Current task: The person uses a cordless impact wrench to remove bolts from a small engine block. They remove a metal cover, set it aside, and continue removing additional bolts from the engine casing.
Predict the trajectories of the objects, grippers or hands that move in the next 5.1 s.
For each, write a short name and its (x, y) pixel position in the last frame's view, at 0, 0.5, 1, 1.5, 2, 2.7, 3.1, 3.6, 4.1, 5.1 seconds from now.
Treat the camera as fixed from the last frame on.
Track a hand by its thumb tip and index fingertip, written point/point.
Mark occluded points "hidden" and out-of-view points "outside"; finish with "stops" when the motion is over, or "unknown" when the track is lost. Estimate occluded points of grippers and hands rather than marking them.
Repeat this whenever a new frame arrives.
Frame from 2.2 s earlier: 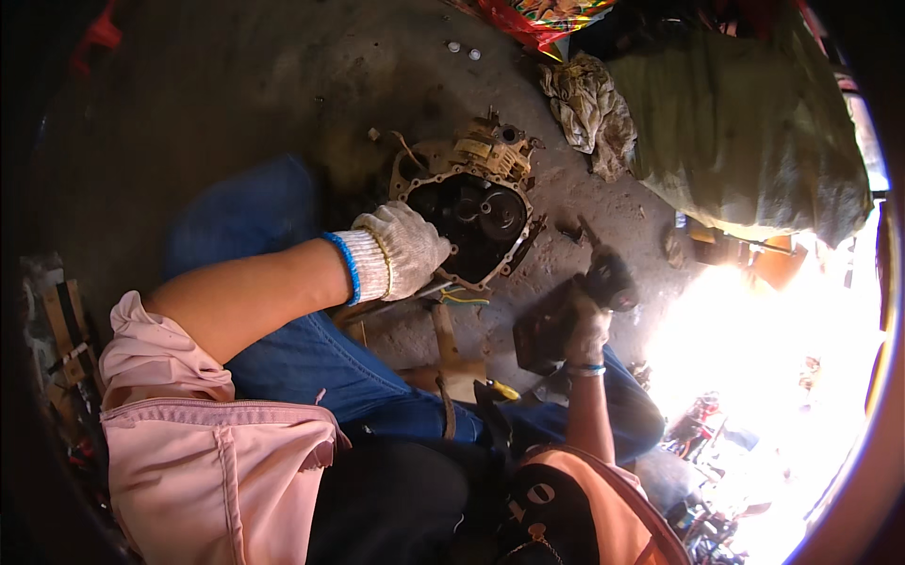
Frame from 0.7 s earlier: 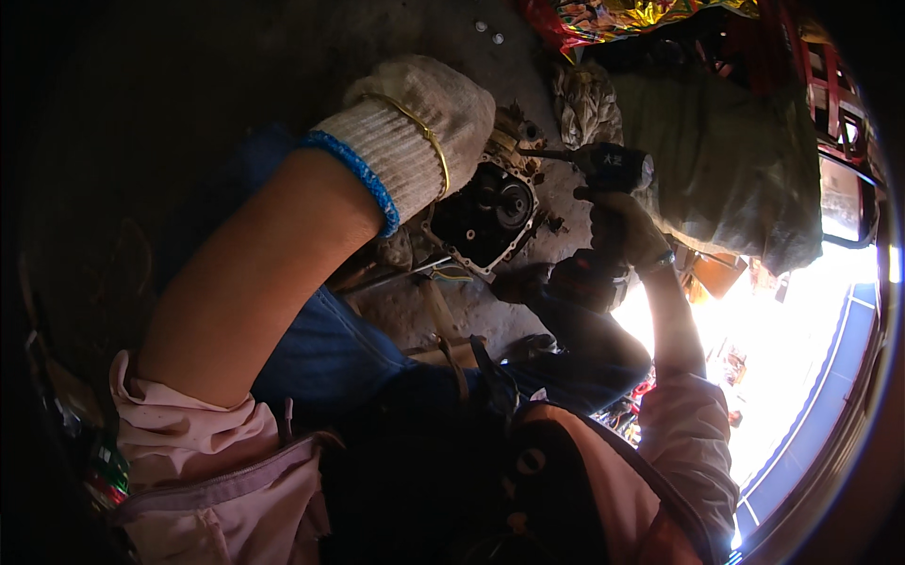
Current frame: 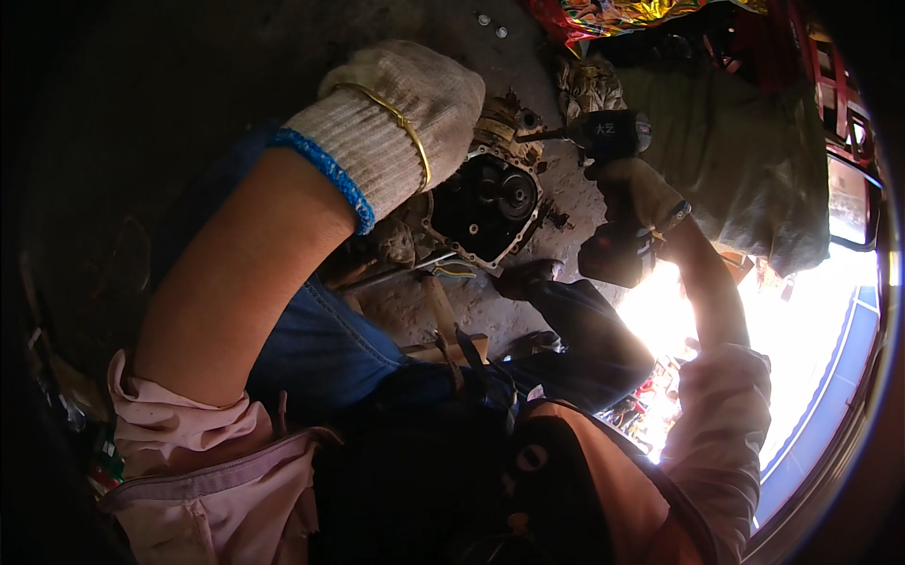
cordless impact wrench: (612, 150) (617, 162) (617, 208) (589, 282) (548, 289) (504, 288) (503, 294) (504, 298) (509, 302) (566, 328)
small rusty metal cover: hidden hidden hidden hidden (515, 109) (375, 78) (359, 67) stops
left hand: (441, 127)/(417, 104) (440, 109)/(414, 87) (436, 91)/(420, 77) (489, 131)/(506, 96) (490, 149)/(501, 122) (380, 91)/(371, 58) (452, 143)/(455, 107) (441, 169)/(448, 130) (422, 197)/(421, 139) (448, 224)/(427, 161)
right hand: (595, 173)/(601, 181) (604, 179)/(598, 186) (585, 228)/(582, 210) (514, 286)/(522, 281) (472, 299)/(477, 288) (452, 314)/(472, 289) (460, 313)/(478, 292) (455, 313)/(472, 290) (455, 312)/(473, 288) (477, 294)/(475, 283)

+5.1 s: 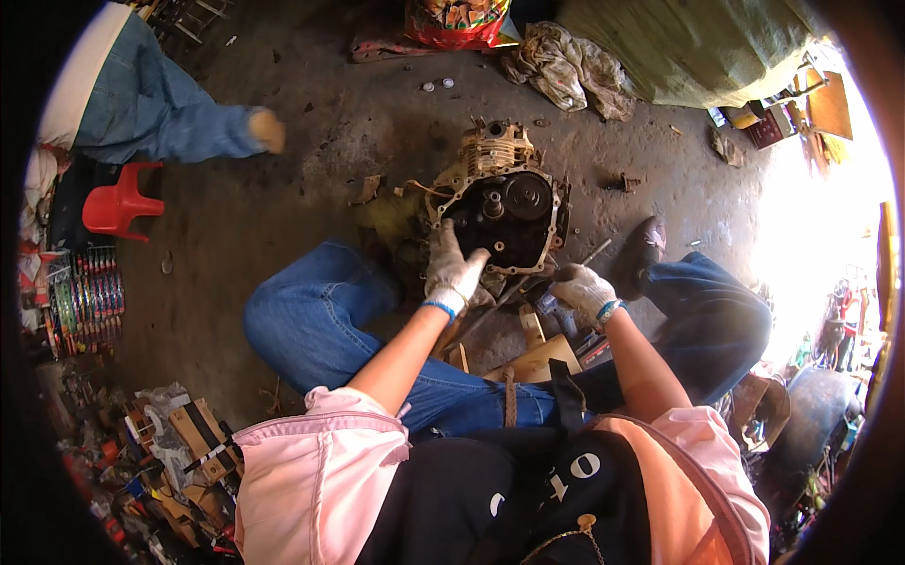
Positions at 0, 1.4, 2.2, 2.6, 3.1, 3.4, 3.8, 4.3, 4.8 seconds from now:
left hand: (484, 254)/(442, 219) (519, 303)/(524, 290) (494, 265)/(497, 269) (468, 251)/(470, 254) (506, 258)/(547, 266) (520, 268)/(556, 255) (544, 273)/(580, 261) (531, 292)/(552, 286) (554, 277)/(584, 269)
right hand: (555, 300)/(552, 291) (523, 292)/(498, 291) (516, 287)/(507, 271) (481, 288)/(463, 260) (538, 247)/(524, 233) (549, 246)/(527, 241) (572, 234)/(551, 222) (522, 279)/(518, 275) (538, 247)/(525, 234)

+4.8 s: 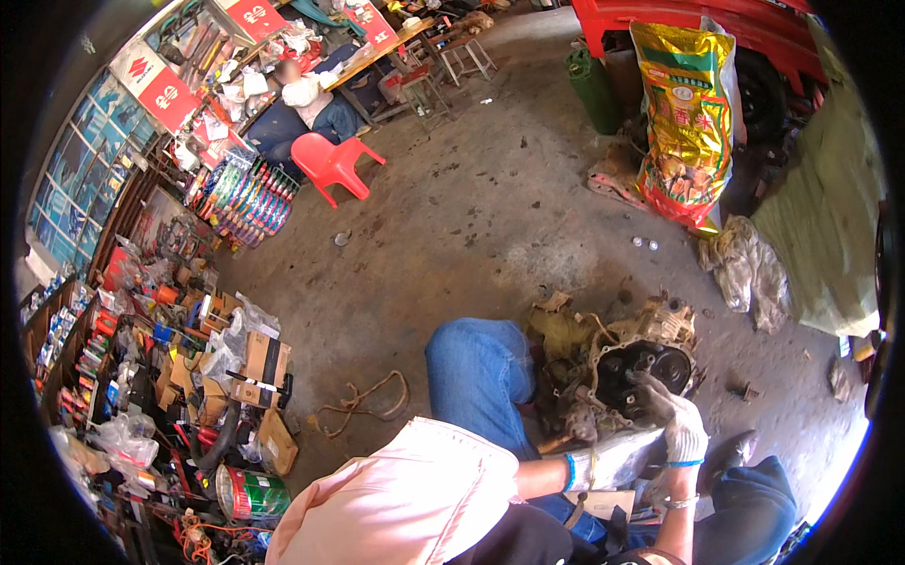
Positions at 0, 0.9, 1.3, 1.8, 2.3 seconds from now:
left hand: (660, 436)/(683, 439) (675, 315)/(692, 295) (711, 296)/(720, 248) (688, 292)/(736, 276) (703, 376)/(730, 372)
right hand: (660, 410)/(657, 396) (644, 412)/(671, 366) (613, 446)/(614, 437) (615, 437)/(622, 405) (729, 396)/(724, 386)

